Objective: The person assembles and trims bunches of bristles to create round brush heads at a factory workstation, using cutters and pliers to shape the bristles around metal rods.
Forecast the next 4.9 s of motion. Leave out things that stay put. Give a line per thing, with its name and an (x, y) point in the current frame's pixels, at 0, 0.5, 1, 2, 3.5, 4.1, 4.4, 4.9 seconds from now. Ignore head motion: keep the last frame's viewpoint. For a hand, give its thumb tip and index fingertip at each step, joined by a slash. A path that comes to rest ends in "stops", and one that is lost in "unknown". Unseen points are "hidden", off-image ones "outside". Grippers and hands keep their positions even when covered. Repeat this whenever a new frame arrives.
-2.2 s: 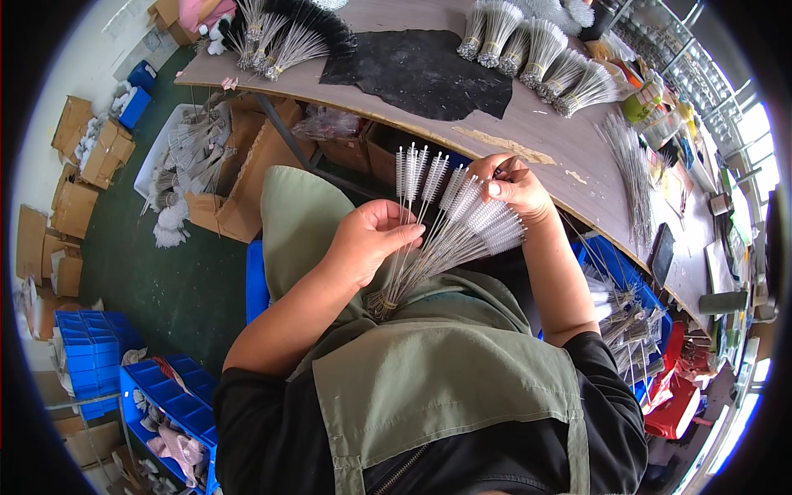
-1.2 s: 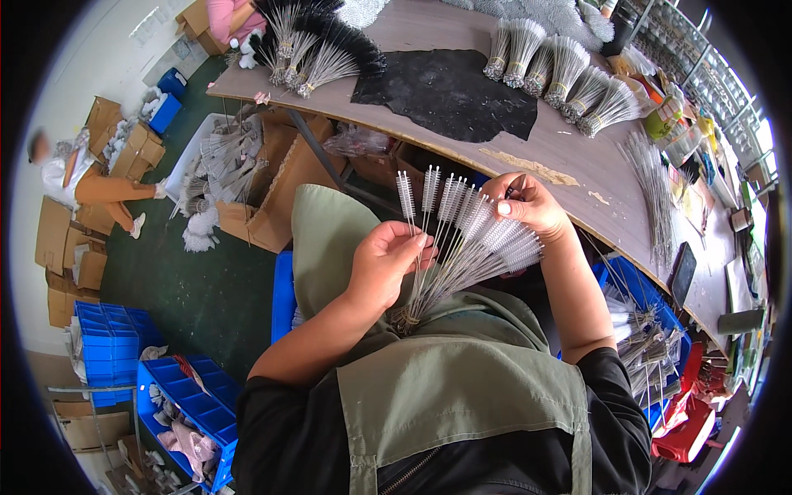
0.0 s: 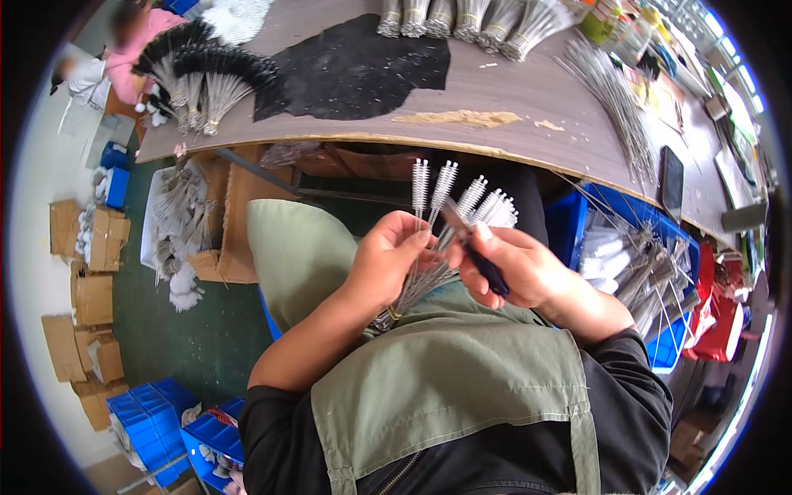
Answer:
bundle of white wire brushes: (443, 241) (459, 242) (465, 239) (472, 221) (206, 349) (296, 363) (312, 343) (312, 343)
blue-handled thread snips: (475, 250) (464, 233) (458, 230) (457, 256) (397, 163) (384, 178) (378, 182) (380, 186)
left hand: (423, 232)/(424, 229) (425, 234)/(424, 232) (422, 235)/(422, 232) (445, 257)/(420, 219) (246, 340)/(236, 338) (309, 375)/(305, 361) (333, 351)/(316, 329) (355, 360)/(352, 360)
right hand: (481, 221)/(456, 265) (476, 216)/(457, 256) (471, 217)/(458, 258) (461, 239)/(452, 280) (399, 147)/(396, 182) (379, 159)/(375, 189) (375, 164)/(374, 195) (380, 170)/(382, 200)

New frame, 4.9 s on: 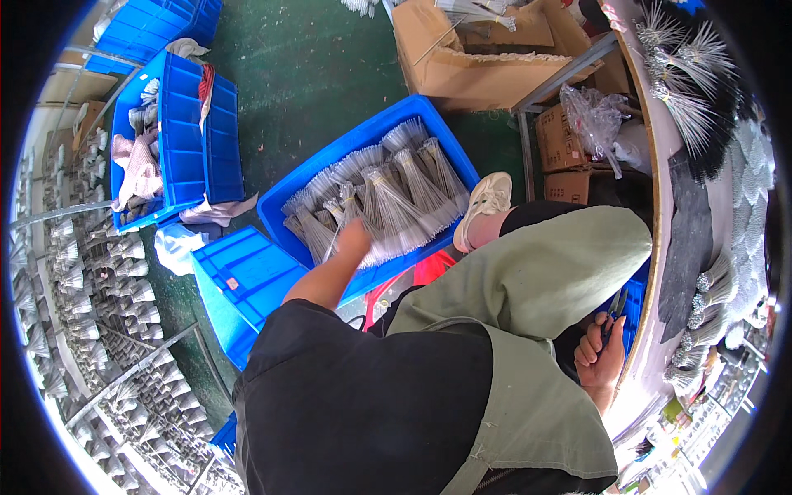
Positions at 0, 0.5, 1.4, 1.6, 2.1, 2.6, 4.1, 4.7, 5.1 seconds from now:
blue-handled thread snips: (613, 317) (597, 326) (628, 354) (653, 394) (660, 386) (666, 380) (675, 354) (668, 344) (660, 355)
banded bundle of white wire brushes: (705, 332) (705, 332) (705, 332) (705, 332) (705, 332) (705, 338) (718, 280) (704, 272) (706, 275)
banded bundle of white wire brushes: (691, 355) (691, 355) (691, 355) (691, 355) (691, 355) (691, 355) (711, 316) (703, 321) (703, 321)
banded bundle of white wire brushes: (684, 377) (684, 377) (684, 377) (684, 377) (679, 367) (680, 377) (700, 342) (687, 334) (676, 350)
left hand: (363, 234)/(360, 228) (385, 250)/(366, 247) (436, 116)/(428, 105) (610, 96)/(609, 83) (694, 327)/(694, 313) (686, 342)/(689, 318) (679, 319)/(690, 298) (674, 298)/(675, 280) (687, 295)/(687, 279)
right hand: (625, 317)/(602, 320) (610, 326)/(588, 331) (624, 347)/(608, 362) (653, 385)/(646, 379) (678, 354)/(661, 364) (677, 367)/(666, 363) (673, 337)/(684, 328) (673, 327)/(660, 337) (669, 342)/(653, 352)

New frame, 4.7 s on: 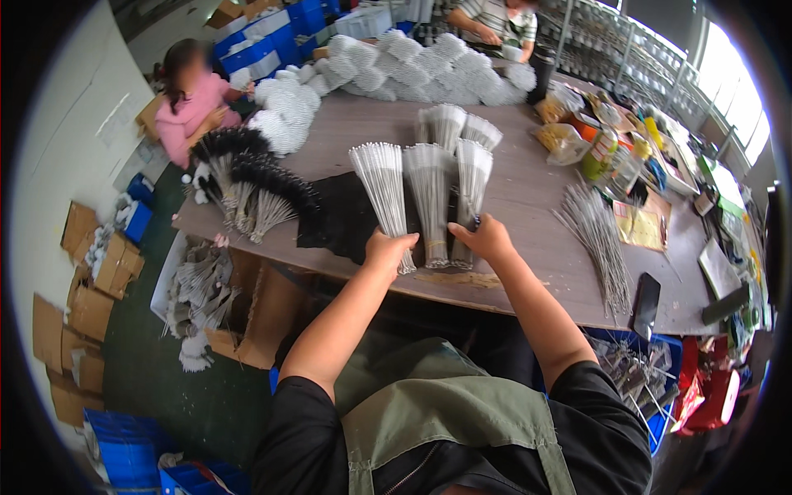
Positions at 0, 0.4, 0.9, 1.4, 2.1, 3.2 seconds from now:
blue-handled thread snips: (476, 223) (493, 228) (488, 253) (444, 305) (448, 312) (446, 301)
banded bundle of white wire brushes: (386, 200) (347, 240) (397, 298) (404, 309) stops
banded bundle of white wire brushes: (470, 196) (492, 204) (490, 211) stops
left hand: (414, 234)/(403, 229) (373, 253)/(367, 246) (406, 319)/(400, 293) (428, 345)/(403, 302) (426, 341)/(419, 309) (415, 327)/(410, 305)
right hand: (448, 229)/(473, 231) (470, 226)/(495, 233) (456, 274)/(471, 247) (409, 332)/(409, 302) (419, 347)/(419, 296) (411, 338)/(416, 295)

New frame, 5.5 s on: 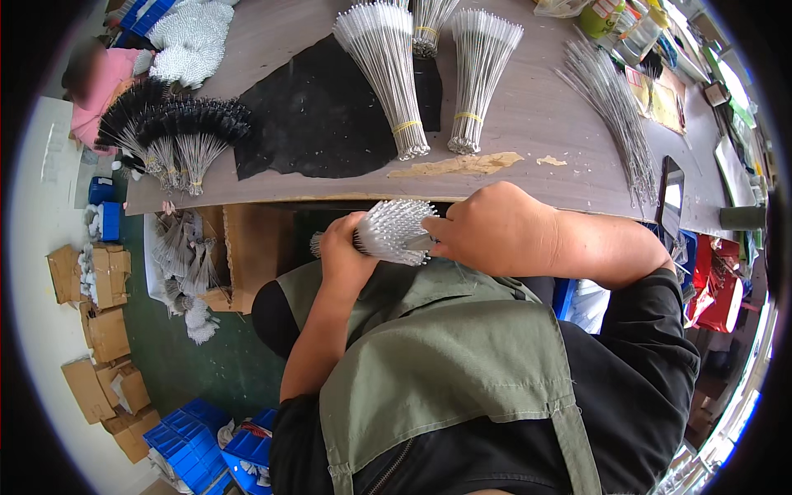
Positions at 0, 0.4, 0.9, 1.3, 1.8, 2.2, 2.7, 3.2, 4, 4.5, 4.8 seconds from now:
blue-handled thread snips: (433, 223) (426, 217) (423, 224) (421, 216) (416, 215) (410, 214) (428, 209) (479, 161) (451, 226) (426, 221) (416, 221)
banded bundle of white wire brushes: (381, 234) (374, 235) (371, 238) (372, 235) (373, 235) (369, 234) (378, 229) (391, 195) (399, 194) (348, 212) (377, 191)
left hand: (383, 239)/(371, 220) (368, 237)/(365, 217) (364, 237)/(365, 219) (363, 237)/(362, 218) (365, 236)/(360, 220) (362, 240)/(359, 219) (371, 234)/(368, 215) (414, 229)/(390, 204) (421, 230)/(390, 206) (377, 230)/(363, 203) (355, 267)/(379, 196)
right hand: (447, 252)/(452, 229) (448, 227)/(468, 212) (441, 229)/(463, 220) (438, 226)/(466, 219) (431, 221)/(457, 220) (431, 222)/(443, 217) (445, 215)/(458, 214) (462, 166)/(466, 158) (455, 242)/(458, 256) (414, 233)/(403, 218) (390, 270)/(401, 186)

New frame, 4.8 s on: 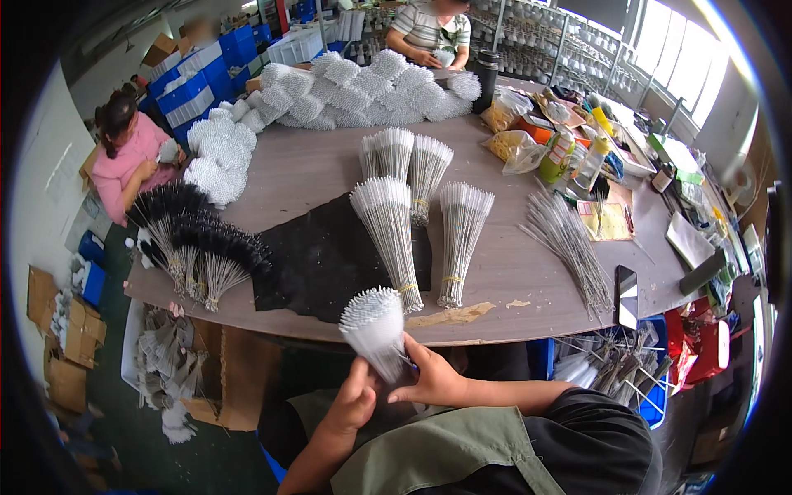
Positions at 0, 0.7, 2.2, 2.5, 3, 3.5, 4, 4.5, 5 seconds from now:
blue-handled thread snips: (410, 361) (409, 360) (418, 356) (440, 366) (435, 374) (469, 379) (456, 381) (460, 394) (446, 408)
banded bundle of white wire brushes: (380, 338) (371, 354) (371, 357) (394, 364) (379, 388) (408, 387) (392, 389) (400, 388) (401, 386)
left hand: (368, 393)/(380, 342) (385, 384)/(389, 349) (393, 384)/(380, 347) (412, 391)/(408, 358) (410, 405)/(402, 366) (417, 390)/(421, 378) (396, 388)/(396, 372) (395, 385)/(386, 371) (392, 385)/(383, 371)
right hand: (389, 399)/(398, 334) (390, 401)/(375, 365) (402, 384)/(399, 348) (421, 397)/(421, 361) (412, 418)/(412, 377) (440, 412)/(435, 374) (434, 413)/(428, 379) (468, 410)/(458, 407) (453, 422)/(460, 423)

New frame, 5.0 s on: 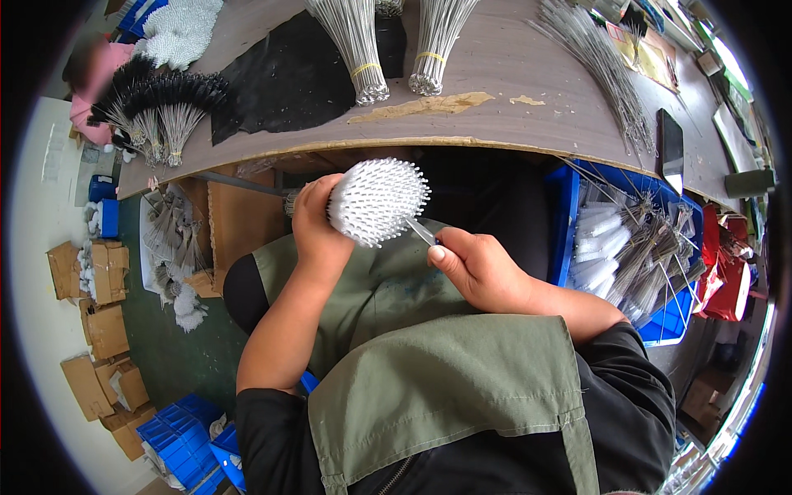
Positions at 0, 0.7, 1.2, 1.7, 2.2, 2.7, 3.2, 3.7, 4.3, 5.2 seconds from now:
blue-handled thread snips: (423, 233) (423, 227) (451, 197) (406, 220) (428, 213) (499, 116) (581, 50) (670, 122) (676, 123) (443, 176)
banded bundle of white wire brushes: (370, 203) (369, 201) (372, 200) (371, 201) (383, 200) (397, 211) (403, 209) (395, 207) (380, 204) (390, 184)
single thin wire brush: hidden hidden hidden hidden hidden (455, 145) (571, 8) hidden hidden hidden
left hand: (359, 202)/(343, 181) (354, 203)/(340, 183) (358, 206)/(347, 186) (361, 216)/(350, 195) (395, 241)/(382, 206) (402, 250)/(393, 217) (403, 247)/(392, 212) (396, 244)/(388, 210) (387, 247)/(381, 210) (411, 243)/(397, 187)
right hand: (430, 255)/(445, 260) (430, 243)/(448, 257) (427, 224)/(430, 211) (422, 226)/(412, 211) (440, 217)/(432, 199) (455, 115)/(450, 114) (585, 61)/(587, 55) (652, 134)/(681, 137) (652, 130)/(683, 139) (421, 231)/(409, 146)

